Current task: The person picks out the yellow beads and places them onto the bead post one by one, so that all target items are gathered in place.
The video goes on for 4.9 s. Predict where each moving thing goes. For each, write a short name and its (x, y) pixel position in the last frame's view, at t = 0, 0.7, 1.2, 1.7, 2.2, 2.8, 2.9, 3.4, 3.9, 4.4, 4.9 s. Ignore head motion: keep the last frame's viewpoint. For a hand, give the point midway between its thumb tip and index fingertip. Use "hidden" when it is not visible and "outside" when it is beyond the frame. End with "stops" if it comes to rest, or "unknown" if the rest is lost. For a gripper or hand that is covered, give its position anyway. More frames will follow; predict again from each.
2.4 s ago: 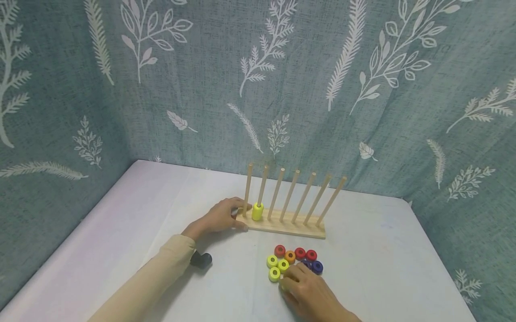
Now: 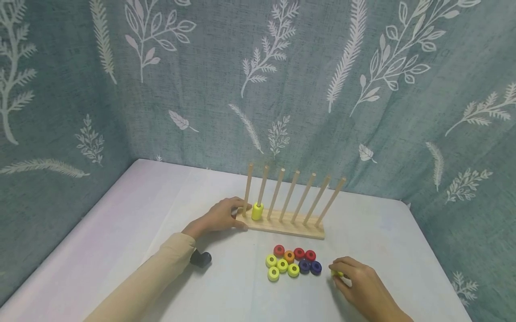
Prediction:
yellow bead: (336, 274) (334, 248) (324, 237) (309, 223) (298, 211) (290, 196) (287, 194) (274, 183) (265, 172) (258, 203) (258, 203)
right hand: (322, 274) (322, 249) (312, 237) (297, 226) (285, 213) (276, 198) (273, 196) (261, 184) (255, 172) (253, 174) (267, 203)

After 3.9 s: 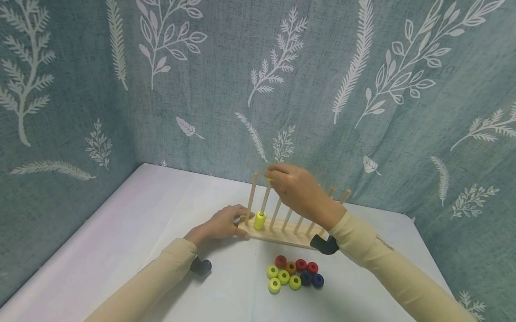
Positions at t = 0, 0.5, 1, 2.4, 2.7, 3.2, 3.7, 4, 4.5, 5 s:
yellow bead: (269, 180) (262, 211) stops
yellow bead: (295, 282) (295, 282) (295, 282) hidden hidden (296, 301) (299, 304) (301, 307) (311, 297) (317, 266)
right hand: (260, 180) (258, 182) (272, 211) (282, 287) (286, 293) (286, 302) (286, 314) (287, 321) (293, 315) (304, 280)

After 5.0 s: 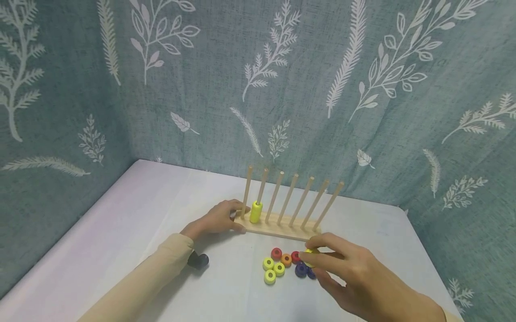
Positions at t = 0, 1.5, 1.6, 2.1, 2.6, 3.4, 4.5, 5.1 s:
yellow bead: (310, 256) (291, 192) (288, 191) (281, 183) (275, 176) (268, 171) (259, 200) (259, 200)
right hand: (297, 270) (280, 194) (278, 191) (271, 184) (265, 175) (257, 171) (272, 194) (270, 246)

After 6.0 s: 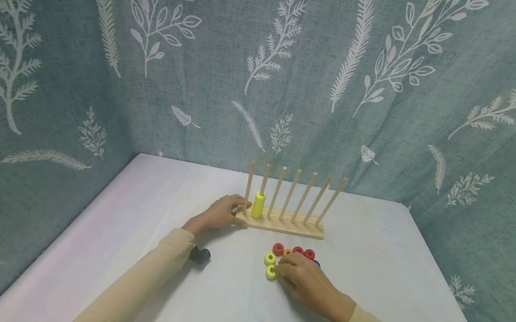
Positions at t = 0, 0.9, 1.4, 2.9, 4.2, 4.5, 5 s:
yellow bead: (279, 267) (291, 282) (306, 289) (341, 241) (301, 202) (293, 196) (282, 183)
right hand: (271, 275) (281, 284) (294, 291) (328, 241) (291, 203) (283, 196) (272, 181)

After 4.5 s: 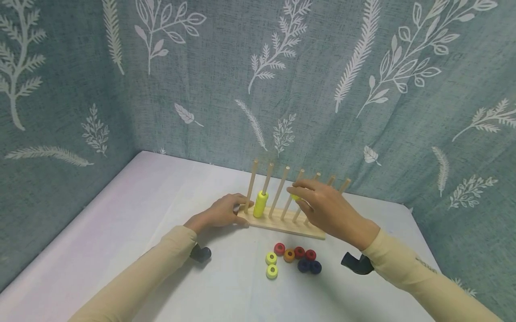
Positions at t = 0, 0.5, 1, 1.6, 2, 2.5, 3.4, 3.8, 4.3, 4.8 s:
yellow bead: (296, 196) (285, 183) (277, 171) (271, 166) (269, 177) (264, 190) stops
yellow bead: (272, 271) (272, 271) (272, 271) (272, 271) (272, 271) (272, 271) (272, 271) (272, 272) (272, 281) (281, 283)
right hand: (286, 197) (275, 181) (267, 170) (262, 165) (259, 168) (267, 180) (269, 249) (264, 274) (262, 282) (272, 285)

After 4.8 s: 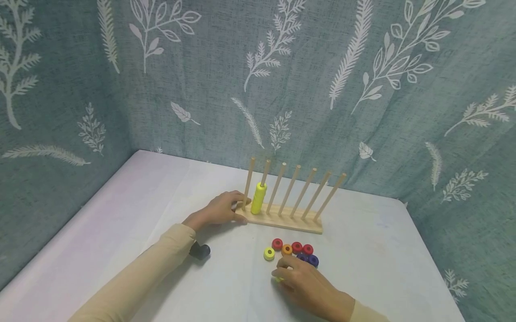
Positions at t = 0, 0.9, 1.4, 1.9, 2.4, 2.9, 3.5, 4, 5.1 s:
yellow bead: (278, 277) (327, 270) (334, 247) (332, 228) (322, 215) (314, 202) (296, 192) (284, 179) (268, 161)
right hand: (270, 279) (315, 271) (322, 249) (321, 229) (310, 217) (303, 204) (285, 193) (275, 179) (258, 161)

